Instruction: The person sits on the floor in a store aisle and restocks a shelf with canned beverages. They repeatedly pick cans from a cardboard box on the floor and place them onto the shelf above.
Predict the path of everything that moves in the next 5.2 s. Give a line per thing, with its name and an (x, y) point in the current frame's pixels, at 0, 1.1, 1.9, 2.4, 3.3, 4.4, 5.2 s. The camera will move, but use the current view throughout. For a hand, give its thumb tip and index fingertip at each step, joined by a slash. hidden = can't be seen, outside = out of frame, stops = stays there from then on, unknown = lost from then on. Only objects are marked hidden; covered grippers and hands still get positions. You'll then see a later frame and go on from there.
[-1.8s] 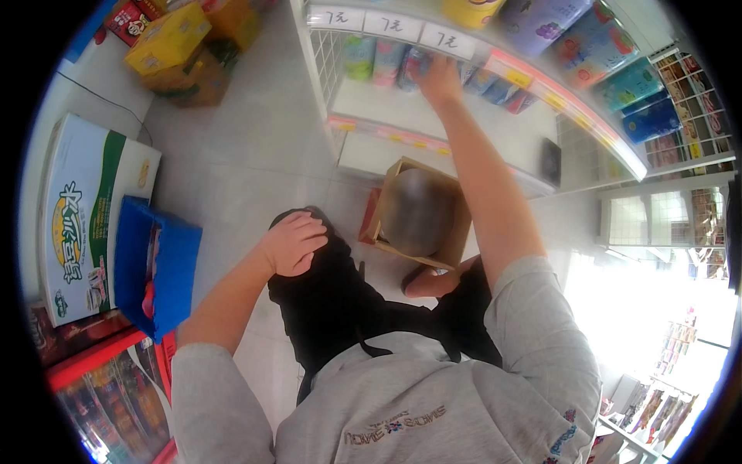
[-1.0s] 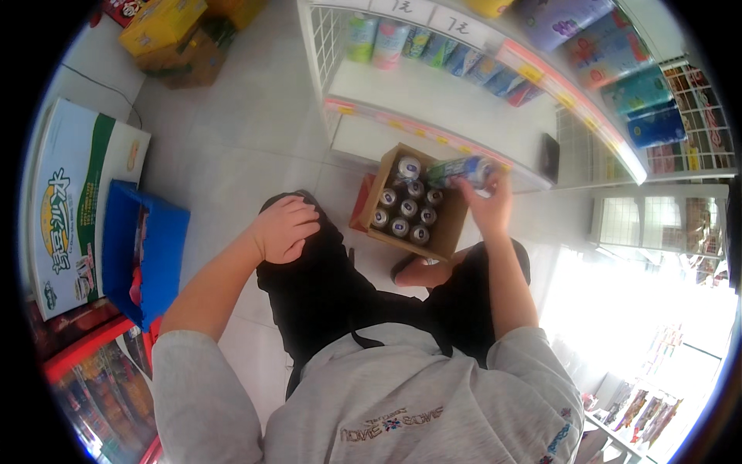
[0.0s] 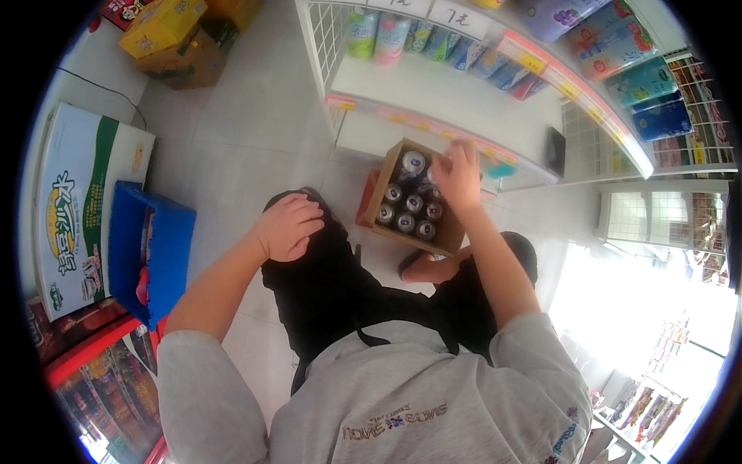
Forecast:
pale blue and pink drink can: (392, 39) (438, 95) (402, 192) stops
pale blue and lime drink can: (363, 34) (363, 34) (363, 34) (363, 34) (360, 36) (433, 209) (422, 196)
right hand: (433, 159)/(445, 154) (450, 107)/(487, 103) (397, 207)/(411, 194) (389, 198)/(404, 188) (352, 39)/(372, 14) (436, 218)/(460, 210) (409, 208)/(422, 192)

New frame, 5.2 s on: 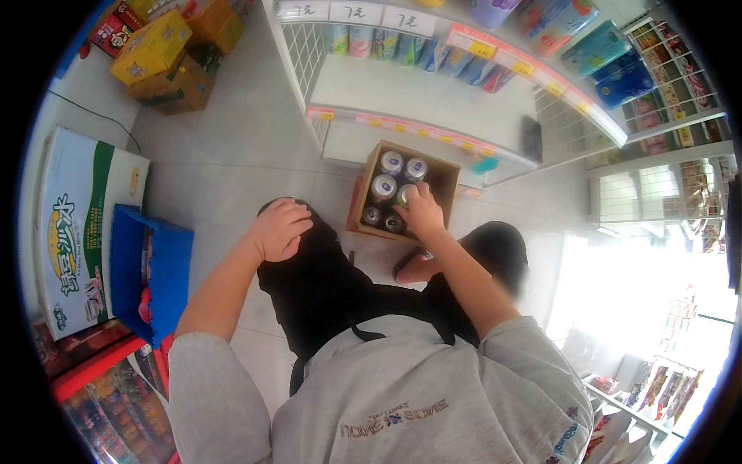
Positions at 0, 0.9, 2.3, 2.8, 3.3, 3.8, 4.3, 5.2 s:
blue and red drink can: (496, 79) (496, 79) (455, 175) (425, 182) (432, 181) (441, 179) stops
light blue drink can: hidden hidden hidden (468, 70) (468, 70) (479, 76) (471, 77) (441, 204)
left hand: (293, 240)/(309, 224) (294, 239)/(308, 223) (283, 241)/(296, 224) (282, 240)/(295, 223) (283, 242)/(296, 225) (284, 245)/(295, 227) (278, 250)/(288, 231) (290, 239)/(304, 224)
right hand: (397, 210)/(409, 194) (501, 81)/(520, 71) (445, 185)/(451, 153) (423, 195)/(419, 173) (426, 185)/(426, 168) (470, 73)/(487, 56) (465, 73)/(480, 63) (446, 219)/(441, 185)

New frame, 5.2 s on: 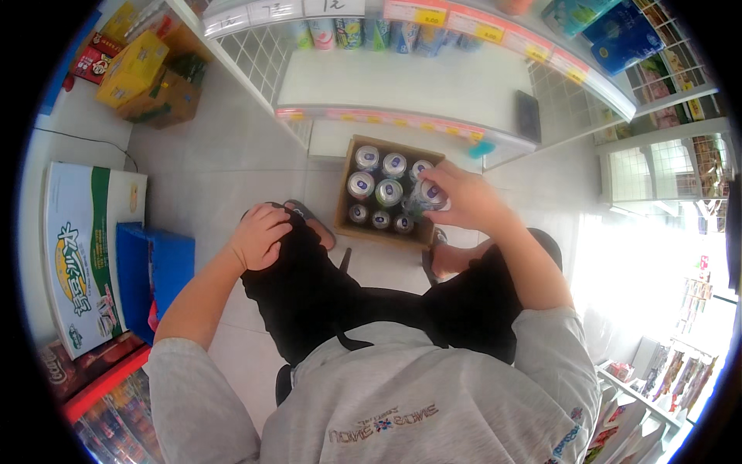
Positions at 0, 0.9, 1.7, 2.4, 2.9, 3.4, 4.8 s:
blue and yellow drink can: (430, 41) (430, 41) (428, 44) (355, 216) stops
blue and yellow drink can: (403, 36) (403, 36) (403, 36) (403, 36) (403, 36) (403, 36) (438, 163)
right hand: (432, 215)/(424, 178) (416, 184)/(412, 161) (436, 50)/(453, 36) (378, 232)/(366, 207) (375, 225)/(362, 209) (372, 225)/(361, 209) (453, 177)/(472, 133)

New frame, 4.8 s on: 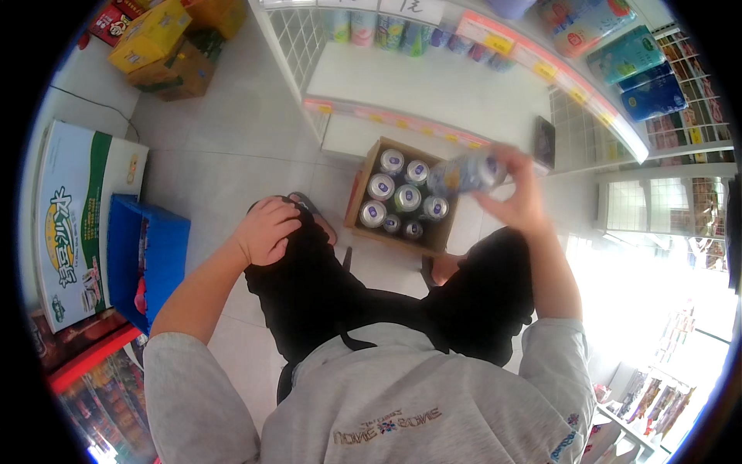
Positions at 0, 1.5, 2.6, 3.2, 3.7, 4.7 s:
blue and yellow drink can: (466, 175) (423, 227) (428, 232) stops
blue and green drink can: (415, 39) (415, 39) (427, 41) (421, 215) (401, 228) (402, 223)
left hand: (280, 244)/(296, 224) (282, 243)/(297, 223) (286, 242)/(302, 227) (284, 241)/(300, 223) (278, 238)/(292, 221) (289, 213)/(293, 201)
right hand: (474, 190)/(499, 151) (435, 241)/(422, 228) (423, 46)/(449, 41) (431, 234)/(450, 200) (410, 241)/(393, 215) (416, 206)/(416, 180)

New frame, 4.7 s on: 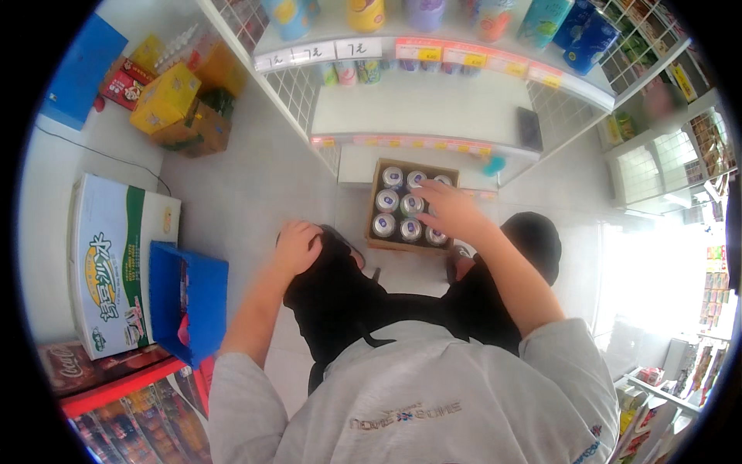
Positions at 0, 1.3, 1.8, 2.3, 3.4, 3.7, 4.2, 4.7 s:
pale blue and pink drink can: (387, 201) (387, 199) (378, 171) (349, 122) (339, 87) (332, 91) (349, 81) (349, 81)
left hand: (315, 240)/(317, 230) (377, 217)/(379, 197) (350, 188)/(324, 157) (336, 128)/(309, 102) (322, 75)/(317, 59) (316, 74)/(311, 66) (350, 123)/(345, 113) (407, 223)/(402, 201)
right hand: (423, 215)/(419, 192) (421, 200)/(422, 188) (417, 204)/(417, 192) (415, 208)/(415, 198) (417, 216)/(416, 206) (414, 216)/(414, 208) (418, 214)/(417, 204) (411, 212)/(409, 204)

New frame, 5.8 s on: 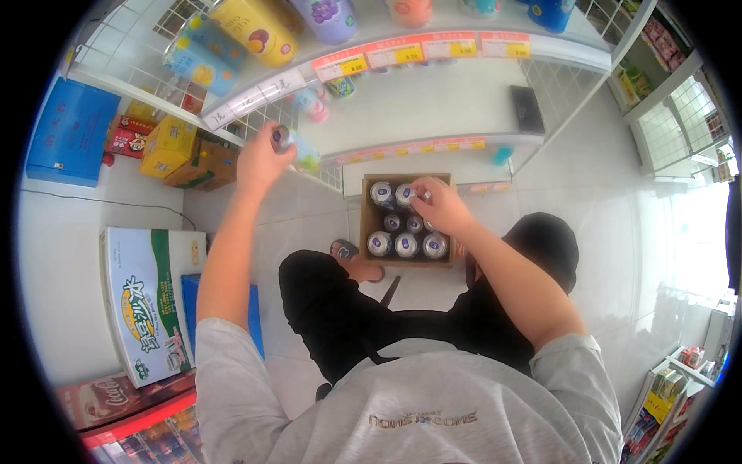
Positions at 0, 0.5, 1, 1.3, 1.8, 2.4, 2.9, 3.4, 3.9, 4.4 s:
pale blue and lime drink can: (296, 148) (295, 125) (291, 123) (301, 121) (297, 118) (290, 113) stops
blue and red drink can: (434, 191) (434, 191) (434, 191) (434, 191) (434, 191) (434, 191) (434, 194) (443, 187) (443, 175) (396, 88)
left hand: (294, 146)/(278, 127) (288, 114)/(274, 111) (283, 94)/(268, 94) (272, 96)/(265, 103) (278, 103)/(287, 110) (340, 201)/(333, 186) (395, 253)/(380, 228) (401, 228)/(397, 215) (411, 231)/(407, 217) (415, 236)/(410, 222)
right hand: (412, 201)/(414, 189) (418, 206)/(419, 194) (420, 210)/(421, 198) (417, 212)/(418, 200) (419, 215)/(421, 203) (423, 219)/(425, 203) (439, 214)/(442, 189) (444, 196)/(459, 168) (453, 169)/(471, 139) (400, 74)/(412, 64)

